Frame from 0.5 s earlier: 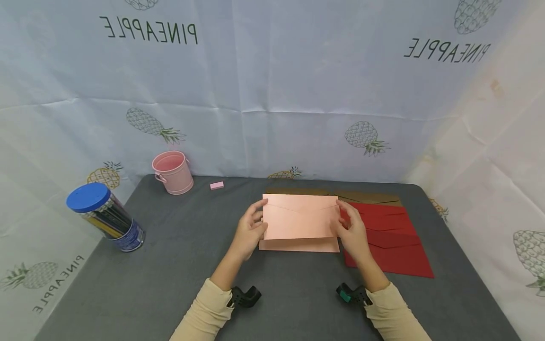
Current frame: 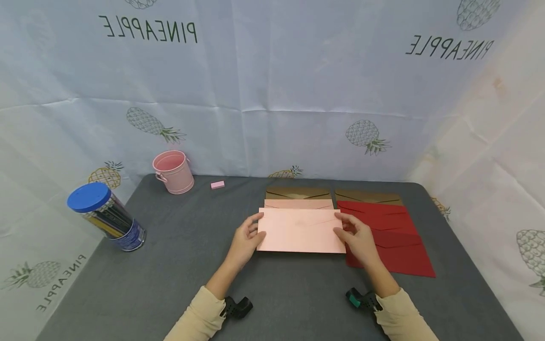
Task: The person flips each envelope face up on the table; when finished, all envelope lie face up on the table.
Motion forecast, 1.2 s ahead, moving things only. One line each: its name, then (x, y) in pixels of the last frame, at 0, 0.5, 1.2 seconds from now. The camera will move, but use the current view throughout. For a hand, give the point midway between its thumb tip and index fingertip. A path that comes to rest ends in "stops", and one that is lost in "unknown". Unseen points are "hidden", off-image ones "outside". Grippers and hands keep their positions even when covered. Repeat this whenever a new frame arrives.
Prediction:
pink envelope: (301, 230) (302, 250) (303, 249)
left hand: (264, 225) (263, 244) (264, 247)
right hand: (337, 223) (335, 244) (335, 242)

